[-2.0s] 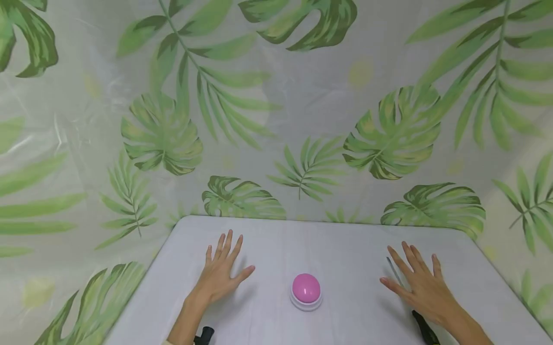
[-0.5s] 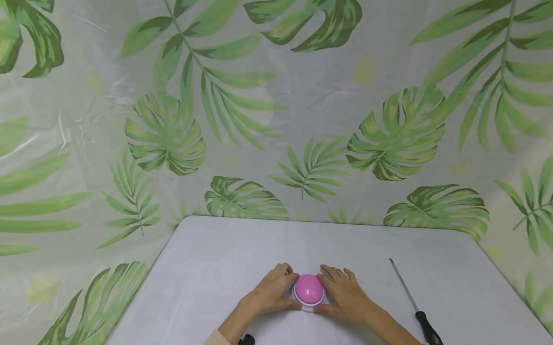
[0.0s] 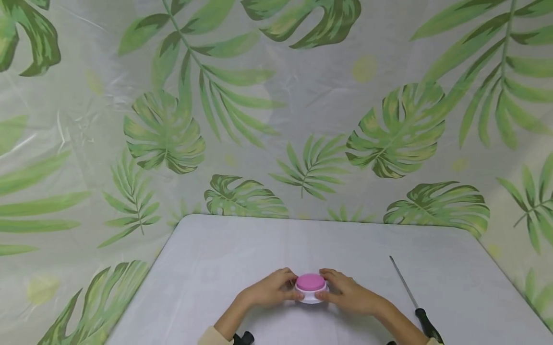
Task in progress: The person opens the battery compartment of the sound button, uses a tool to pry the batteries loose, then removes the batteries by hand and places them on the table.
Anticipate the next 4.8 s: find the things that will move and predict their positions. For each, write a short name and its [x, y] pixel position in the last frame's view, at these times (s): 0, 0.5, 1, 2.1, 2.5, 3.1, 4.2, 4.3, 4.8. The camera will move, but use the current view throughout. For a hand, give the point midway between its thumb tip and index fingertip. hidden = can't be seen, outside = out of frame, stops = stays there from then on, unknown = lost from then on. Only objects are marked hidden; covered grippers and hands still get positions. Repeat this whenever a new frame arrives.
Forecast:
pink and white sound button: [311, 287] [312, 289] [313, 294] [314, 292] [315, 285] [315, 282] stops
white battery cover: hidden hidden [321, 294] [322, 292] [323, 286] [318, 288] stops
left hand: [305, 287] [305, 284] [309, 281] [312, 272] [311, 270] [309, 266] [309, 264] [308, 265] [311, 268]
right hand: [321, 281] [325, 287] [326, 288] [322, 271] [326, 268] [331, 274] [326, 278] stops

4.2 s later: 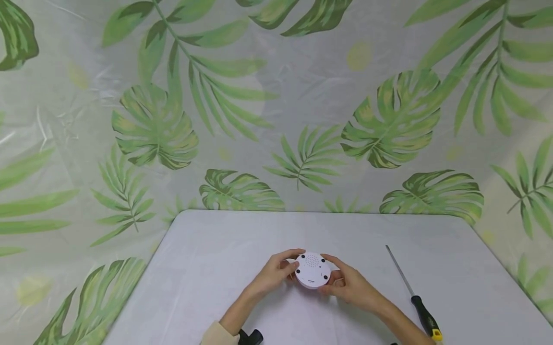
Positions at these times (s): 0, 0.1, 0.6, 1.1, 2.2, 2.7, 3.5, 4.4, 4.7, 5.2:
white battery cover: [313, 276] [312, 275] [314, 277] [316, 279] [314, 282] [314, 282] [312, 277] [319, 272] [326, 264] [363, 253]
left hand: [306, 257] [305, 258] [308, 261] [309, 262] [310, 265] stops
right hand: [323, 270] [323, 269] [324, 267] [322, 271] [316, 274] [315, 276] [318, 277] [323, 272] [332, 266] [369, 256]

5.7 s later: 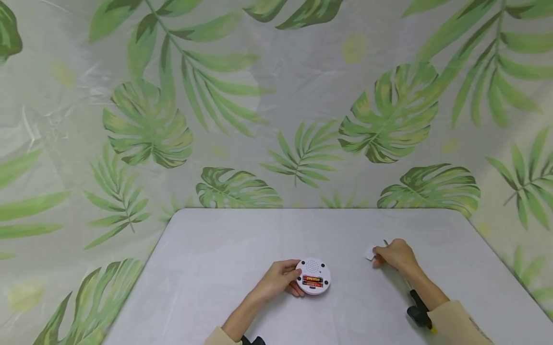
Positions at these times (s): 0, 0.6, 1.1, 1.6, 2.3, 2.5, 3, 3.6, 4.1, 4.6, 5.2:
black and yellow screwdriver: [411, 289] [411, 289] [412, 288] [413, 288] [396, 274] [387, 271] [378, 265] [368, 264] [367, 260] [379, 268] [379, 269]
right hand: [379, 255] [382, 258] [413, 285] [414, 295] [401, 275] [391, 272] [381, 266] [369, 267] [368, 264] [381, 268] [382, 270]

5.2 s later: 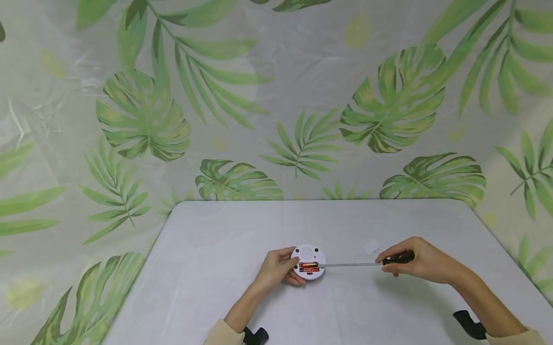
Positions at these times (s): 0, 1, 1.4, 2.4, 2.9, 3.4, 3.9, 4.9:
black and yellow screwdriver: [381, 264] [371, 259] [367, 259] [378, 264] [362, 262] [370, 259] [378, 263] [380, 266]
right hand: [384, 263] [371, 264] [368, 264] [381, 265] [363, 267] [370, 263] [379, 264] [382, 268]

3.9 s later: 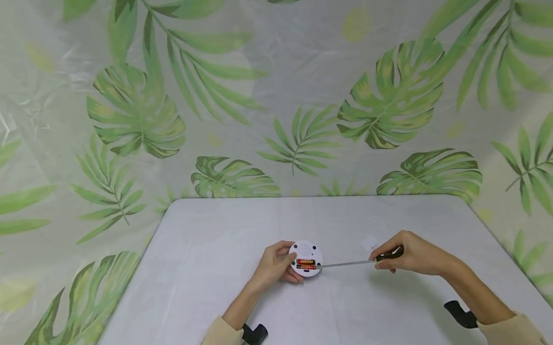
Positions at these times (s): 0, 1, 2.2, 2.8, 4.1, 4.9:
black and yellow screwdriver: [375, 261] [377, 263] [364, 260] [374, 265] [393, 263] [418, 255]
right hand: [377, 261] [379, 265] [364, 264] [374, 269] [394, 264] [422, 256]

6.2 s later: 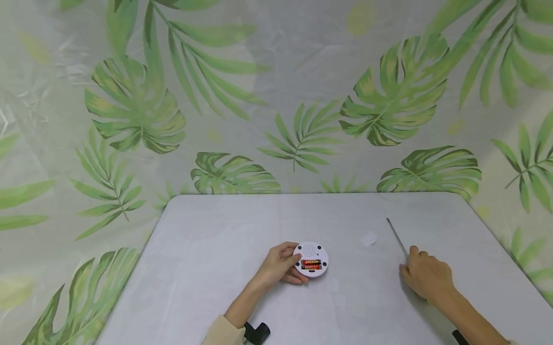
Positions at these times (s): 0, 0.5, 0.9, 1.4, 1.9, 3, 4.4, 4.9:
red and black battery: [311, 262] [312, 261] [312, 261] [313, 261] [312, 262] [379, 228] [421, 229] [421, 229]
right hand: [410, 263] [351, 247] [324, 264] [322, 266] [322, 261] [384, 230] [385, 229] [321, 266]

